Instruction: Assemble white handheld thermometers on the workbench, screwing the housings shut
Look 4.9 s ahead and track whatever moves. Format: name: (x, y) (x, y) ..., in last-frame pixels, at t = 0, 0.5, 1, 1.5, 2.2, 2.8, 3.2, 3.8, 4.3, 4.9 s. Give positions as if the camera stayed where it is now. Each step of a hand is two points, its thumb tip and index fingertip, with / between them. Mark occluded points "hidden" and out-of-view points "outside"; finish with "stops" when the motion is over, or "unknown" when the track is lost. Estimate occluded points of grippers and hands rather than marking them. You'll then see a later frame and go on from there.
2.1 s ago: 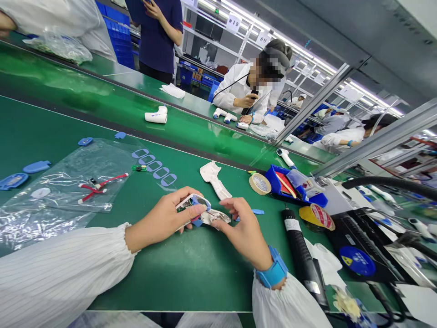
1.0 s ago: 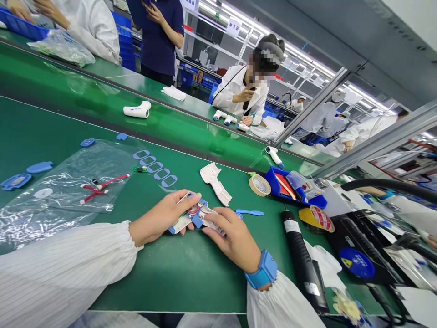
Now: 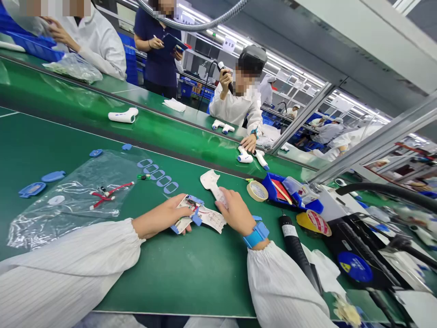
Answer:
white and blue thermometer body: (195, 215) (190, 216) (204, 215) (204, 214) (210, 211) (213, 208) (215, 214) (210, 200) (202, 220) (206, 205)
white housing half shell: (213, 186) (224, 205) (206, 221) (203, 219) (208, 213) (214, 211) (218, 219) (212, 204) (206, 222) (207, 207)
left hand: (201, 208)/(198, 207) (197, 199)/(201, 203) (206, 223)/(208, 201) (205, 226)/(205, 194) (201, 218)/(209, 199) (202, 214)/(209, 198) (216, 222)/(202, 219) (202, 197)/(189, 205) (206, 227)/(211, 219) (212, 212)/(213, 201)
right hand: (218, 200)/(219, 188) (248, 210)/(237, 205) (229, 223)/(219, 219) (229, 223)/(229, 214) (222, 213)/(219, 199) (223, 201)/(216, 198) (240, 180)/(223, 203) (223, 194)/(213, 194) (231, 228)/(221, 219) (239, 213)/(235, 205)

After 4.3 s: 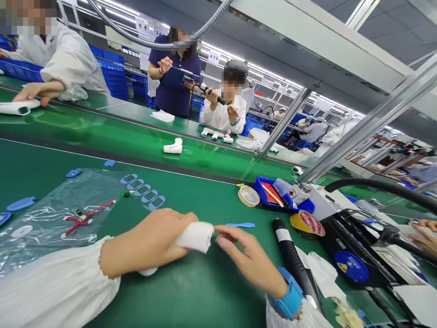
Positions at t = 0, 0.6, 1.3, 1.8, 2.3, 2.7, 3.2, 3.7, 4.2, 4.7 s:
white and blue thermometer body: (188, 237) (190, 221) (190, 224) (198, 219) (203, 225) (195, 218) (159, 258) (158, 255) (152, 259) (161, 253)
white housing half shell: (189, 240) (188, 224) (186, 229) (195, 222) (201, 226) hidden hidden hidden hidden hidden
blue battery cover: (221, 231) (220, 230) (202, 224) (223, 219) (229, 214) (231, 216) outside outside outside outside
left hand: (191, 244)/(197, 234) (194, 228)/(196, 215) (191, 232)/(198, 221) (196, 234)/(197, 217) (202, 236)/(196, 233) (175, 191)/(190, 203) (177, 195)/(171, 228) (181, 194)/(177, 228) (175, 196)/(165, 231) (174, 193)/(173, 226)
right hand: (218, 242)/(208, 233) (220, 226)/(217, 218) (198, 228)/(197, 213) (210, 219)/(207, 204) (199, 218)/(200, 210) (203, 221)/(213, 207) outside outside outside outside

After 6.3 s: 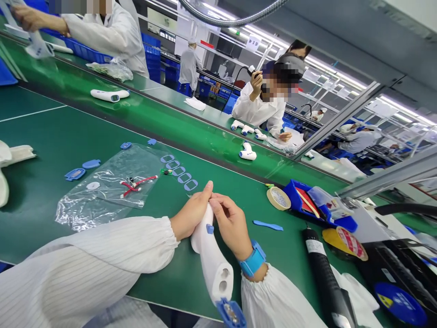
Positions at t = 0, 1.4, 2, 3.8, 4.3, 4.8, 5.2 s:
white and blue thermometer body: (209, 248) (225, 238) (247, 244) (247, 244) (247, 244) (237, 235) (234, 236)
blue battery cover: (231, 313) hidden (265, 273) stops
black electric screwdriver: (325, 279) (325, 279) (334, 289) hidden hidden outside (421, 255)
left hand: (219, 180)/(217, 203) (234, 209)/(228, 194) (273, 201)/(269, 198) (257, 235)/(257, 235) (260, 243)/(257, 241) (261, 274)/(262, 245) (255, 275)/(255, 250)
right hand: (212, 201)/(206, 201) (254, 262)/(237, 242) (348, 287)/(313, 271) unknown

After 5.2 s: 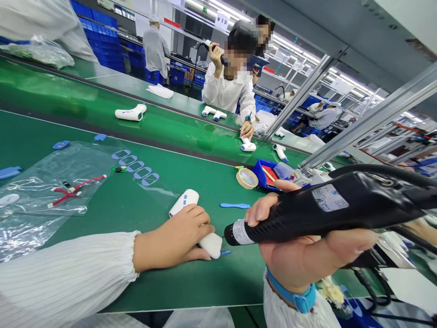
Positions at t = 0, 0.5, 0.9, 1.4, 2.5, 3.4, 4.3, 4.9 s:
white and blue thermometer body: (195, 224) (195, 223) (195, 225) (195, 225) (161, 231) (164, 232) (161, 235) (154, 239)
black electric screwdriver: (321, 210) (293, 201) (277, 194) (304, 249) hidden hidden hidden hidden
pair of green and yellow batteries: (239, 167) (239, 167) (239, 167) (239, 167) hidden (220, 172) (181, 170) (173, 190)
left hand: (213, 257)/(215, 234) (214, 258)/(215, 236) (216, 263)/(213, 236) (214, 259)/(213, 234) (171, 158)/(175, 183) (171, 161)/(176, 187) (174, 165)/(182, 191) (175, 168)/(182, 192)
right hand: (389, 231)/(277, 184) (337, 215)/(262, 191) (336, 221)/(247, 195) (279, 255)/(282, 234) (228, 167)/(230, 163) (221, 169)/(224, 168) (174, 175)/(174, 167) (179, 178)/(178, 187)

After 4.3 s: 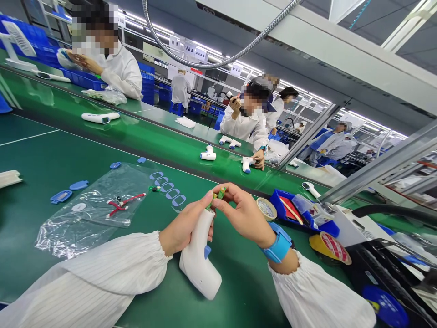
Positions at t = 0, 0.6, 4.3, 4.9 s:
white and blue thermometer body: (199, 254) (195, 257) outside (219, 212)
pair of green and yellow batteries: (218, 196) (211, 214) hidden hidden
left hand: (212, 191)/(215, 214) (216, 194)/(217, 216) outside (204, 223)/(208, 212)
right hand: (212, 200)/(212, 193) (220, 203)/(217, 211) unknown

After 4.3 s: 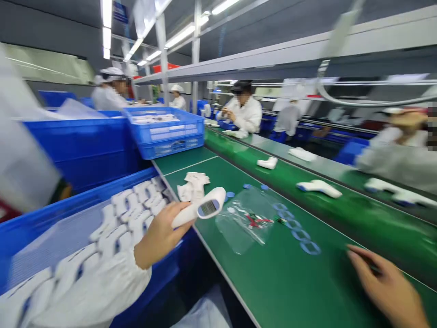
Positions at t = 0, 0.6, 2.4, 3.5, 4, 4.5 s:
white and blue thermometer body: (201, 208) (436, 322) hidden (401, 300) (422, 310) (413, 321)
left hand: (192, 220)/(192, 206) (383, 312)/(391, 301) outside outside outside outside

